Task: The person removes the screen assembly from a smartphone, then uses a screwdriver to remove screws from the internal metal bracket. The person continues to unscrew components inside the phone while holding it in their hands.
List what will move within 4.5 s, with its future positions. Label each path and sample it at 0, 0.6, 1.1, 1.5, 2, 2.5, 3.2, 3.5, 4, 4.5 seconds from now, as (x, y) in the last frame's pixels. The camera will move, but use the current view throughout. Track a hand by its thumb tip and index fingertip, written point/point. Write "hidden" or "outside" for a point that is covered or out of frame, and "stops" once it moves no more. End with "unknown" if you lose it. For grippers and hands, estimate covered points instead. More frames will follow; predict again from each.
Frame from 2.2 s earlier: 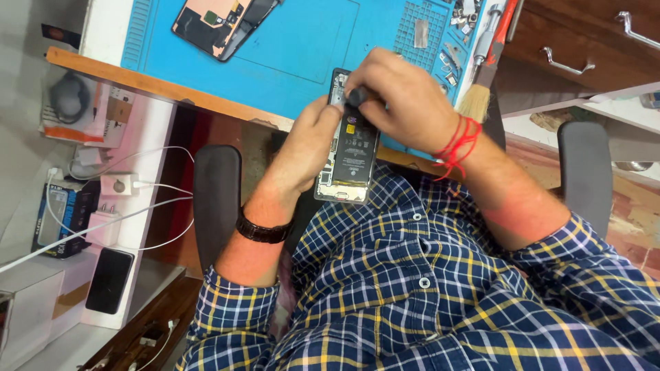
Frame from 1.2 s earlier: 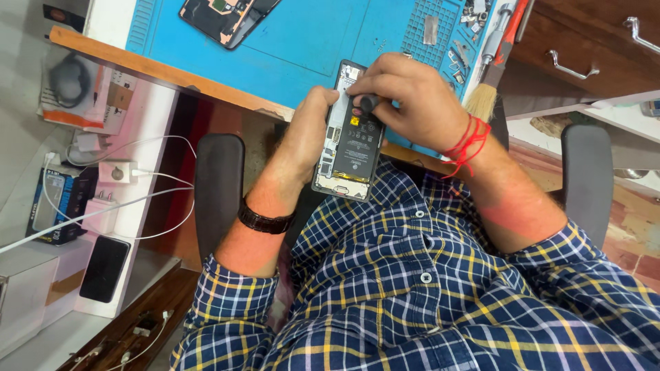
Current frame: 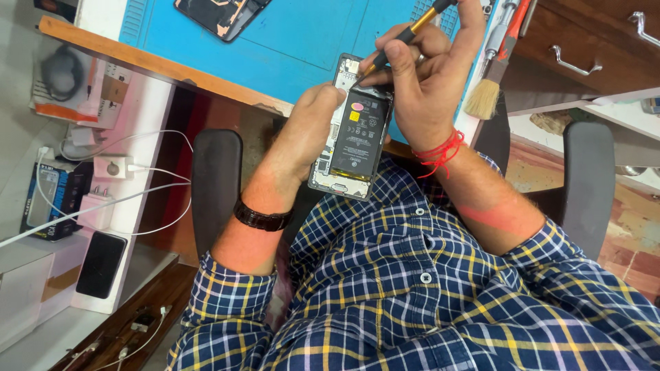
opened smartphone with exposed battery: (353, 128) (353, 127) (399, 159) (426, 166) (361, 131) (355, 125) stops
black and gold precision screwdriver: (407, 35) (401, 49) (420, 104) (457, 106) (370, 62) (425, 40) (421, 41) (414, 32) (409, 34) (378, 55)
left hand: (336, 93)/(367, 100) (339, 89)/(360, 100) (399, 111)/(409, 128) (424, 129)/(438, 142) (347, 92)/(372, 87) (343, 88)/(374, 91) (341, 81)/(369, 86) (344, 83)/(368, 86) (341, 83)/(366, 83) (341, 82)/(368, 79)
right hand: (391, 48)/outside (377, 70)/(439, 7) (428, 113)/(439, 80) (449, 117)/(481, 76) (366, 77)/(376, 35) (440, 9)/outside (421, 39)/outside (388, 49)/outside (378, 55)/outside (365, 71)/(397, 23)

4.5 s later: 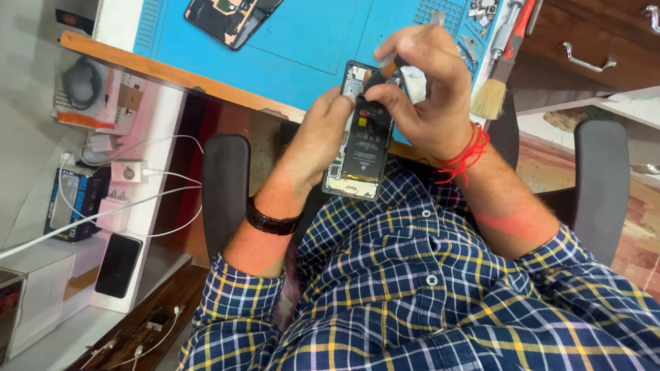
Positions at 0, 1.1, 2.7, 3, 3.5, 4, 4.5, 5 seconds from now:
black and gold precision screwdriver: (385, 72) (388, 69) hidden (403, 53) (412, 44) (382, 74) (372, 83) (424, 11)
left hand: (348, 94)/(375, 91) (348, 93)/(374, 90) (354, 102)/(377, 107) stops

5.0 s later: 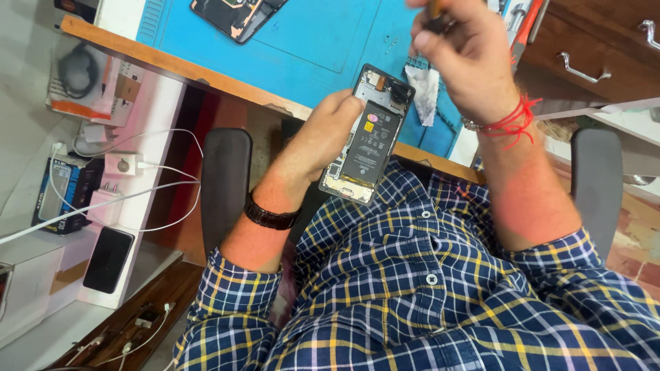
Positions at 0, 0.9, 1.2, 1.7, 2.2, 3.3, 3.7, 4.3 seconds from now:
black and gold precision screwdriver: (434, 15) (420, 23) (421, 23) (420, 24) (391, 61) (400, 38) (384, 45) (396, 38)
right hand: (418, 39)/(417, 14) (402, 36)/outside (404, 34)/outside (402, 38)/outside (387, 73)/(425, 34) (374, 54)/(417, 4) (386, 54)/(403, 15) (379, 55)/(409, 6)

